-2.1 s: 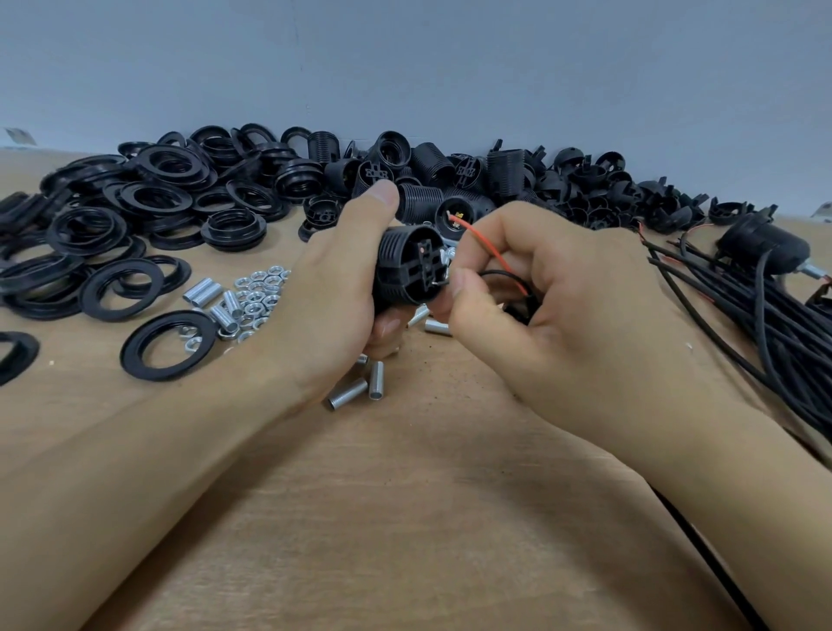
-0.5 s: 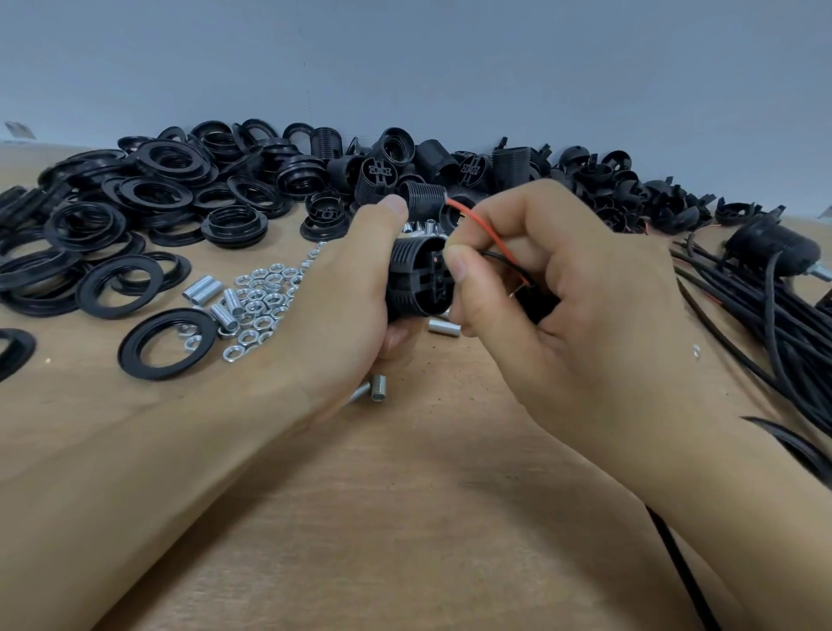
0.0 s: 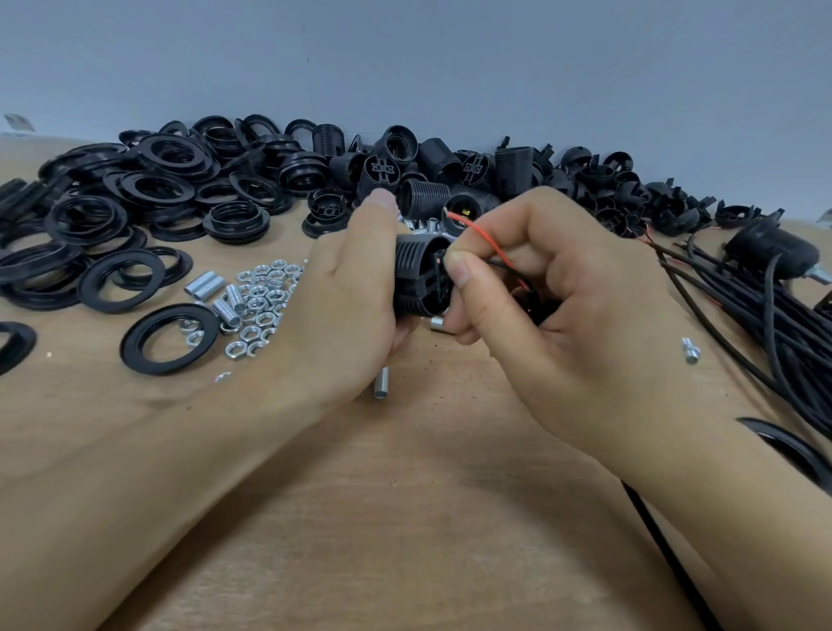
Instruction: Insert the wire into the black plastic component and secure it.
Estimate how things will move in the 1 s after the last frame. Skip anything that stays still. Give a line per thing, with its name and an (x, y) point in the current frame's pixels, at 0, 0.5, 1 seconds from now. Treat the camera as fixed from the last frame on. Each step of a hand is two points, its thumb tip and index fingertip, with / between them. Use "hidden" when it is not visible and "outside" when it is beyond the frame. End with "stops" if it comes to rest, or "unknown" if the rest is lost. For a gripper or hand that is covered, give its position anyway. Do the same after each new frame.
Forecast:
black cable with red wire: (660, 540) (671, 529) (693, 526)
black cap with metal fitting: (536, 304) (570, 289) (558, 308)
right hand: (459, 256)/(464, 264) (483, 223)/(449, 213) (456, 265)/(451, 275)

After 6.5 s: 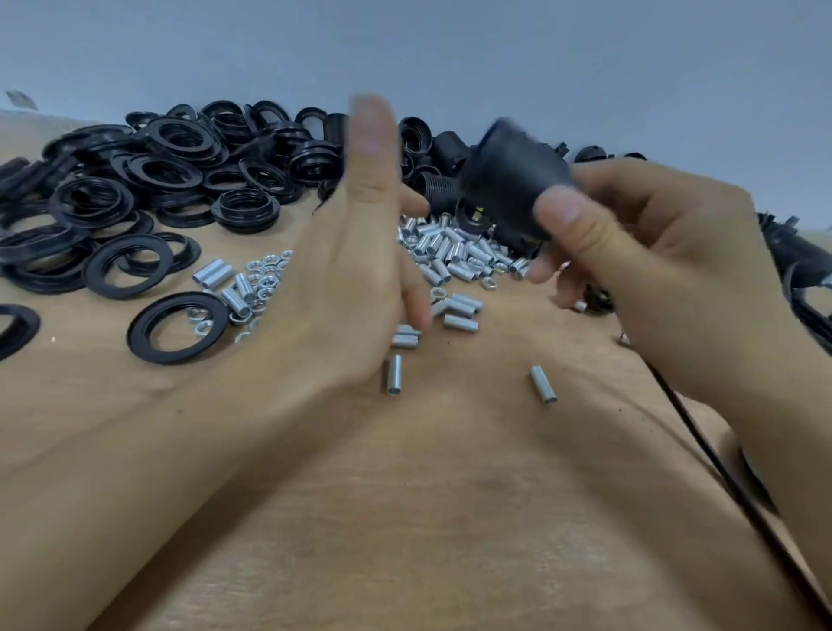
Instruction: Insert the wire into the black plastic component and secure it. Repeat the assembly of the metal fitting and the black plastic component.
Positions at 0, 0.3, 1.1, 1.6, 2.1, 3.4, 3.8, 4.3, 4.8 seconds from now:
black threaded lamp socket: (514, 176) (621, 128) (546, 176) (523, 192) (484, 226) (513, 222) (519, 217) (513, 226) (811, 176)
black cable with red wire: (715, 455) (755, 455) (802, 477) (776, 456) hidden hidden (658, 269) (643, 269) (778, 492)
black cap with metal fitting: (553, 219) (618, 192) (554, 228) (540, 240) (527, 254) (549, 245) (557, 238) (549, 243) (627, 249)
black plastic ring: hidden hidden (292, 171) (444, 171) (449, 206) (476, 211) (484, 206) (476, 218) (786, 164)
left hand: (414, 140)/(441, 249) (354, 218)/(344, 215) (307, 177)/(301, 156) (405, 176)/(417, 148) (408, 191)/(459, 202) (381, 142)/(441, 112) (291, 73)/(392, 128) (335, 99)/(415, 158) (374, 141)/(419, 173)
right hand: (539, 197)/(526, 202) (628, 143)/(605, 167) (554, 196)/(527, 213) (533, 212)/(526, 211) (482, 266)/(502, 218) (501, 267)/(522, 210) (507, 261)/(535, 196) (498, 260)/(519, 201) (794, 201)/outside

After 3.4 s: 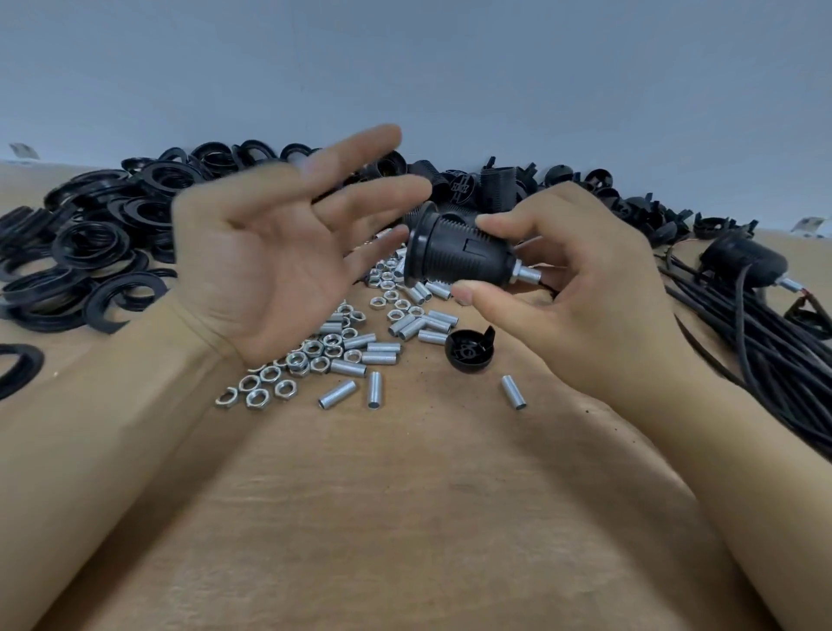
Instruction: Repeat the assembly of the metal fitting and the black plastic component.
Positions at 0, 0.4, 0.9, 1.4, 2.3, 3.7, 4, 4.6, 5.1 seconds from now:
black threaded lamp socket: (455, 250) (460, 244) (456, 253) (742, 187) (676, 254) stops
black cable with red wire: hidden (549, 288) (537, 288) (734, 480) (664, 500) stops
black cap with metal fitting: (502, 264) (508, 258) (502, 262) (578, 264) (701, 266) stops
black plastic ring: (419, 243) (430, 237) (425, 247) (720, 178) (663, 239) stops
threaded metal tube: hidden hidden hidden hidden hidden (471, 250) (451, 264) (445, 259) (457, 253)
metal hex nut: hidden hidden hidden hidden hidden (429, 255) (440, 261) (435, 258) (450, 252)
left hand: (344, 184)/(400, 152) (264, 128)/(358, 168) (304, 147)/(380, 193) (342, 181)/(386, 205) (384, 300)/(396, 290) (427, 263)/(423, 239) (430, 266)/(435, 247) (422, 267)/(428, 241) (378, 238)/(403, 172)
right hand: (463, 286)/(480, 233) (469, 279)/(489, 221) (461, 279)/(477, 225) (734, 210)/(789, 175) (470, 302)/(454, 295) (473, 260)/(472, 238) (456, 272)/(452, 250) (456, 257)/(453, 238) (467, 245)/(477, 221)

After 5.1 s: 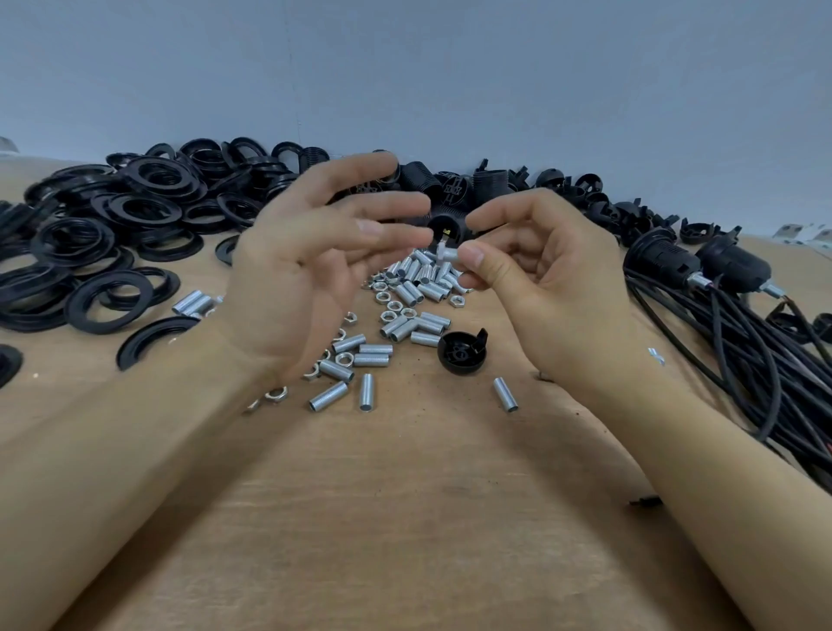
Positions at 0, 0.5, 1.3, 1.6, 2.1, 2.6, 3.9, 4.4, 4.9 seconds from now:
black plastic socket cap: (462, 351) (462, 351) (462, 351) (462, 351) (462, 351) (445, 293) (431, 254) (420, 258) (451, 258)
threaded metal tube: (451, 255) (454, 255) (542, 207) (638, 211) (563, 258) (480, 312) (458, 258) (449, 252) (484, 255)
metal hex nut: (443, 254) (449, 255) (536, 207) (634, 211) (561, 259) (480, 314) (452, 256) (444, 253) (475, 256)
left hand: (371, 239)/(397, 173) (361, 219)/(392, 165) (350, 270)/(347, 258) (349, 280)/(349, 278) (389, 268)/(389, 273) (437, 318)/(438, 315) (422, 268)/(422, 231) (416, 213)/(430, 274) (368, 231)/(398, 186)
right hand: (460, 247)/(471, 223) (468, 245)/(480, 223) (543, 222)/(549, 207) (645, 215)/(644, 197) (572, 276)/(561, 262) (502, 251)/(501, 253) (468, 267)/(464, 251) (471, 247)/(457, 243) (494, 216)/(502, 279)

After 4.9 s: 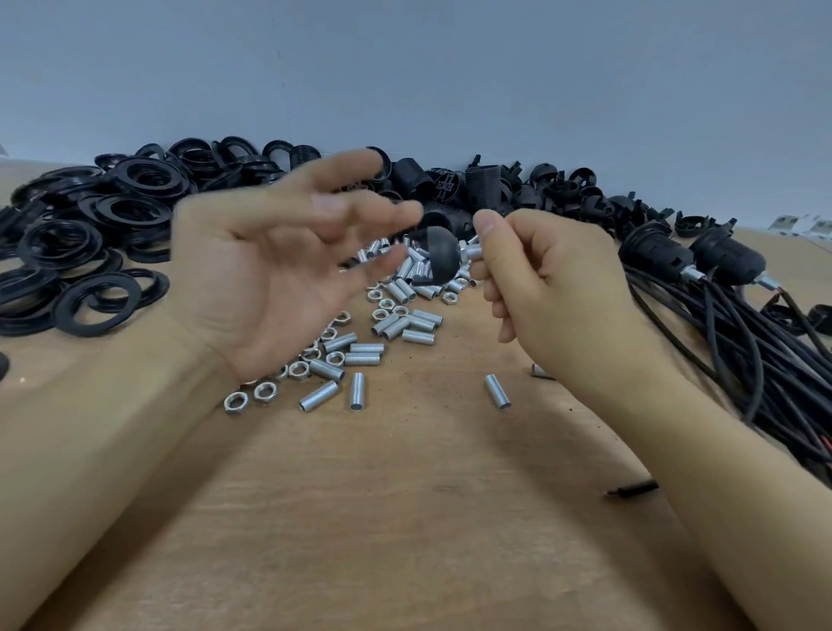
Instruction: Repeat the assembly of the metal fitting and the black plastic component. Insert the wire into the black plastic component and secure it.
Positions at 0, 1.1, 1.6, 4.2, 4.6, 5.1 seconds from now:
black plastic socket cap: (441, 255) (426, 250) (432, 258) (387, 248) (394, 242) (357, 203)
threaded metal tube: (473, 251) (460, 253) (460, 256) (387, 217) (384, 211) hidden
metal hex nut: (464, 252) (449, 254) (454, 256) (387, 227) (387, 218) hidden
black cable with red wire: hidden hidden hidden (713, 161) (710, 54) (516, 224)
left hand: (353, 228)/(383, 182) (423, 254)/(425, 228) (440, 292)/(431, 226) (415, 260)/(392, 220) (386, 235)/(405, 215) (332, 181)/(370, 196)
right hand: (482, 212)/(493, 275) (471, 227)/(467, 294) (461, 231)/(493, 298) (782, 127)/(765, 133) (719, 70)/(695, 61) (541, 221)/(525, 240)

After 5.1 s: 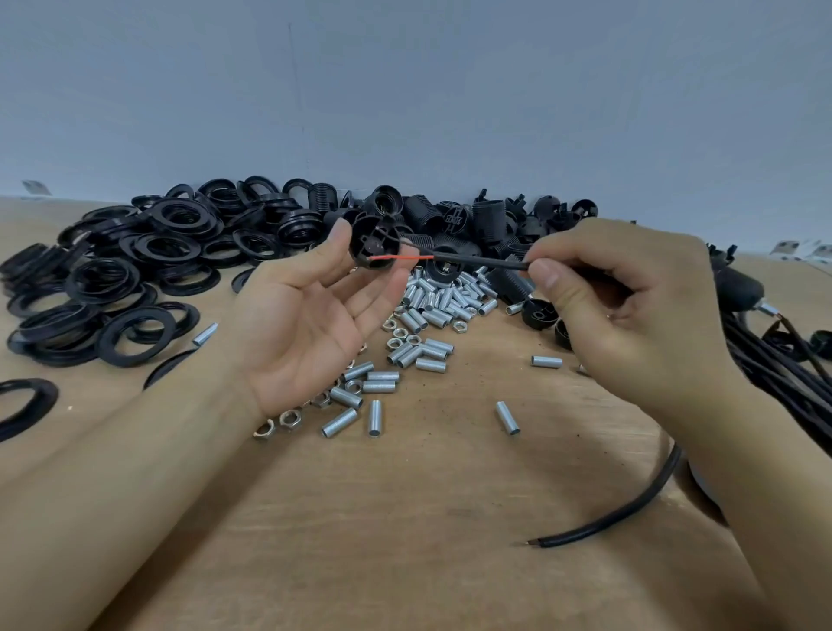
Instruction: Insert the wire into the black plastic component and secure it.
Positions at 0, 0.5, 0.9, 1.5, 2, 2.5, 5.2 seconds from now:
black plastic socket cap: (374, 243) hidden hidden hidden (413, 283) (427, 296) (604, 276)
black cable with red wire: (520, 264) hidden hidden hidden (667, 228) (656, 232) (500, 299)

